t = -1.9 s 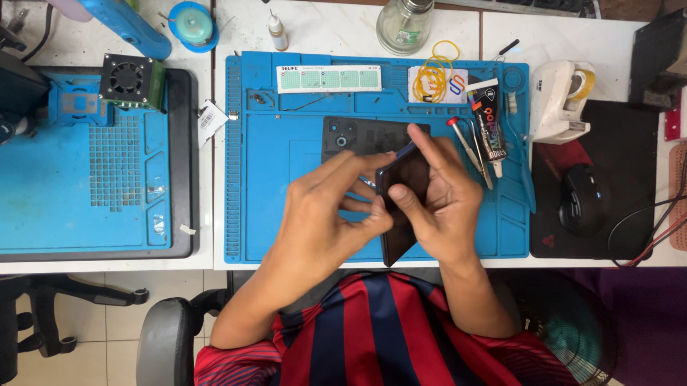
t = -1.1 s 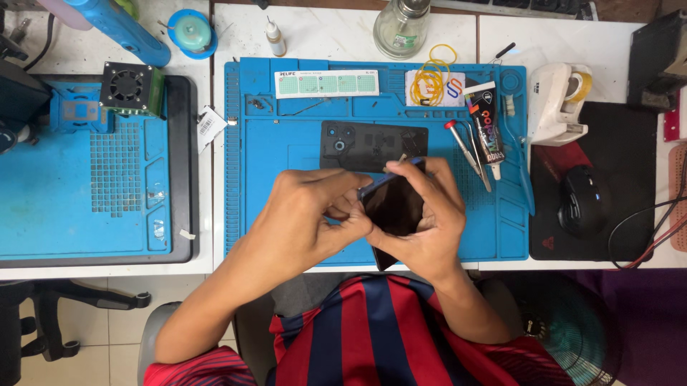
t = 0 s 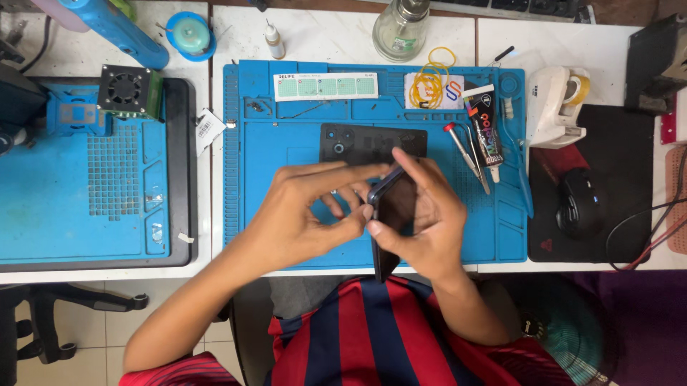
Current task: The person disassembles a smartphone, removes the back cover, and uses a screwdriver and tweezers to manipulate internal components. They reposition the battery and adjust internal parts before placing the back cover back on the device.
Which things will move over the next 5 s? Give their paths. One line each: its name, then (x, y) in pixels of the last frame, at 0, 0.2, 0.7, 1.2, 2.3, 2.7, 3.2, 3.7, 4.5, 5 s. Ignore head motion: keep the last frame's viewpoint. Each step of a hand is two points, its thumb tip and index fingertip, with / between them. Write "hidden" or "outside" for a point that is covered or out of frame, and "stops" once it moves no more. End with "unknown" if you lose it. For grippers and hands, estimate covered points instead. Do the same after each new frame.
smartphone with back cover removed: (391, 217) (406, 213) (411, 195) (402, 194) (394, 195) (396, 200) (400, 197) (392, 181) (369, 211) (351, 207)
metal tweezers: (478, 159) (478, 159) (478, 159) (478, 159) (478, 159) (478, 159) (478, 159) (478, 159) (463, 196) (452, 225)
left hand: (360, 215)/(384, 168) (390, 232)/(382, 198) (411, 241)/(398, 230) (410, 248)/(388, 237) (411, 241)/(391, 233) (401, 243)/(388, 232) (400, 235)/(376, 210) (397, 224)/(353, 180) (393, 237)/(365, 173) (395, 231)/(336, 193)
right hand: (371, 223)/(400, 154) (416, 208)/(403, 132) (433, 199)/(424, 121) (423, 198)/(417, 131) (430, 190)/(405, 136) (421, 189)/(405, 136) (419, 181)/(421, 131) (461, 147)/(470, 118) (475, 137)/(482, 138) (435, 223)/(444, 212)

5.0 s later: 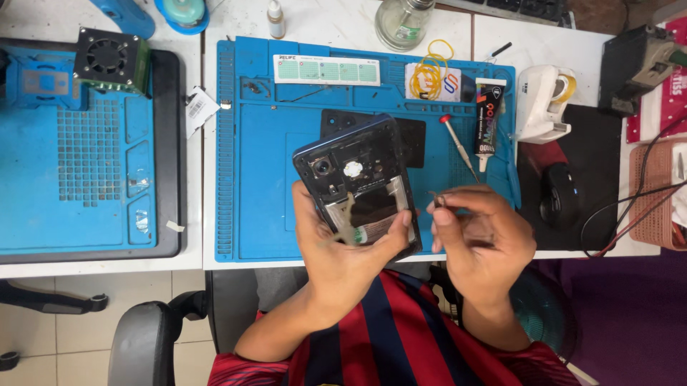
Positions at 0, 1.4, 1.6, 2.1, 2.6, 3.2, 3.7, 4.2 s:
smartphone with back cover removed: (363, 191) (367, 186) (370, 185) (352, 172) (344, 168) (343, 164) (336, 170) (335, 165)
metal tweezers: (456, 210) (450, 199) (451, 184) (436, 182) (431, 198) (425, 197) (420, 201) (430, 192)
left hand: (407, 215)/(347, 175) (395, 211)/(353, 179) (393, 210)/(355, 174) (385, 192)/(338, 161) (376, 183)/(327, 153) (377, 174)/(321, 144) (371, 181)/(313, 150) (376, 182)/(313, 142)
right hand: (441, 208)/(450, 198) (414, 196)/(450, 161) (408, 195)/(421, 144) (401, 214)/(396, 170) (394, 222)/(399, 200) (381, 217)/(397, 194) (380, 221)/(399, 200) (408, 190)/(407, 156)

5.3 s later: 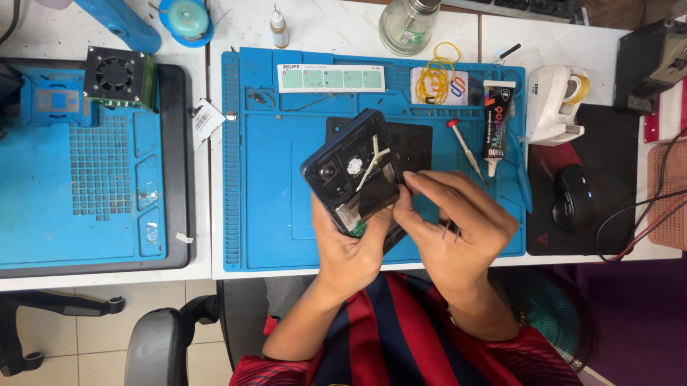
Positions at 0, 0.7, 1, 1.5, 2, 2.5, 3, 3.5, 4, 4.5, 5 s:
smartphone with back cover removed: (360, 184) (377, 192) (382, 187) (381, 185) (382, 193) (372, 205) (364, 210) (362, 206) (359, 206) (362, 202) (361, 199)
metal tweezers: (435, 212) (465, 201) (465, 201) (447, 225) (439, 216) (432, 215) (421, 213) (418, 211) (430, 217) (435, 216) (443, 224)
left hand: (388, 202)/(358, 167) (408, 219)/(411, 173) (412, 218)/(415, 170) (417, 223)/(415, 192) (411, 235)/(405, 169) (416, 236)/(411, 182) (409, 240)/(385, 172) (407, 235)/(383, 173) (407, 241)/(375, 165) (407, 243)/(376, 163) (403, 235)/(377, 163)
right hand: (405, 195)/(415, 171) (451, 211)/(451, 166) (458, 210)/(463, 181) (438, 224)/(452, 214) (439, 220)/(451, 212) (431, 220)/(444, 208) (419, 222)/(434, 208) (418, 219)/(430, 208) (420, 215)/(436, 205) (425, 216)/(440, 208) (436, 224)/(450, 217)

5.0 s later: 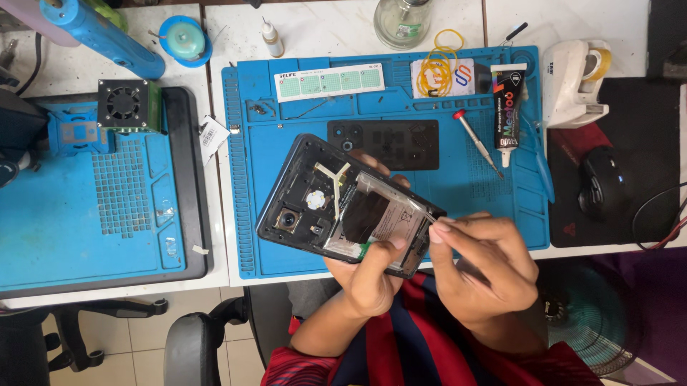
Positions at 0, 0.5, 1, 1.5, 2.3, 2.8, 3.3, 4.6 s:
smartphone with back cover removed: (349, 208) (355, 202) (361, 200) (365, 199) (361, 199) (350, 196) (350, 195) (359, 187)
metal tweezers: (439, 226) (430, 218) (431, 218) (432, 216) (431, 217) (436, 221) (445, 225) (468, 205)
left hand: (395, 241)/(362, 170) (408, 236)/(372, 173) (414, 230)/(373, 166) (418, 226)/(397, 188) (404, 235)/(372, 163) (398, 222)/(361, 153) (398, 217)/(363, 152) (399, 214)/(380, 150)
right hand: (433, 226)/(445, 219) (424, 219)/(434, 214) (428, 216)/(435, 212) (429, 218)/(433, 211) (421, 218)/(427, 215) (428, 222)/(435, 220) (437, 228)/(444, 227) (467, 208)/(458, 190)

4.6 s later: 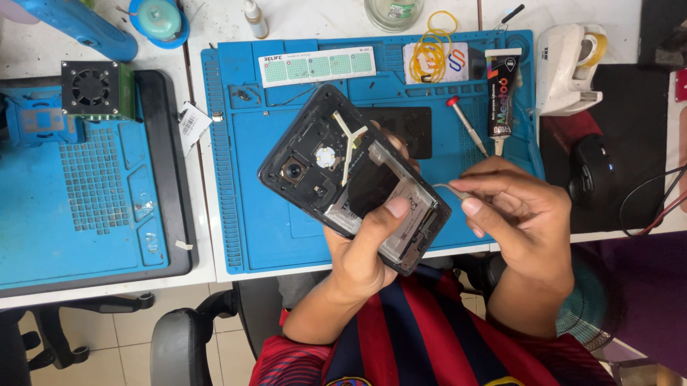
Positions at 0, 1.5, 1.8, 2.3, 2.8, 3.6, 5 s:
smartphone with back cover removed: (355, 180) (360, 176) (358, 177) (352, 185) (350, 183) (347, 184) (352, 208)
metal tweezers: (468, 197) (496, 182) (456, 218) (440, 206) (442, 206) (440, 209) (446, 219)
left hand: (399, 208)/(378, 140) (394, 186)/(389, 140) (402, 197)/(391, 153) (404, 207)/(377, 154) (390, 212)/(364, 145) (398, 200)/(358, 131) (405, 229)/(359, 161)
right hand: (467, 200)/(458, 181) (493, 188)/(494, 165) (456, 219)/(463, 206) (444, 221)/(444, 195) (447, 218)/(446, 194) (446, 231)/(446, 206) (446, 233)/(454, 207)

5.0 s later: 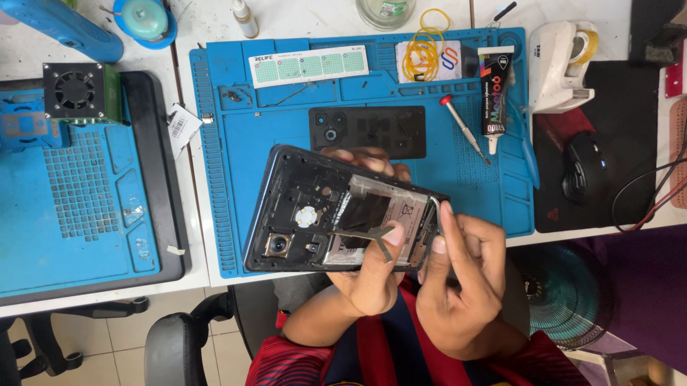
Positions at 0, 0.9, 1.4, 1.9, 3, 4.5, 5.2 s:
smartphone with back cover removed: (343, 212) (331, 209) (317, 201) (318, 197) (327, 197) (346, 199) (338, 201)
metal tweezers: (439, 220) (432, 215) (426, 214) (433, 222) (420, 213) (418, 203) (406, 199)
left hand: (398, 233)/(350, 164) (373, 231)/(333, 159) (353, 226)/(324, 149) (354, 227)/(331, 145) (344, 223)/(349, 142) (358, 222)/(372, 149) (357, 232)/(363, 151)
right hand: (440, 234)/(447, 208) (433, 234)/(436, 209) (431, 222)/(426, 203) (431, 216)/(414, 198) (426, 216)/(394, 198) (424, 208)/(413, 192) (414, 214)/(405, 192)

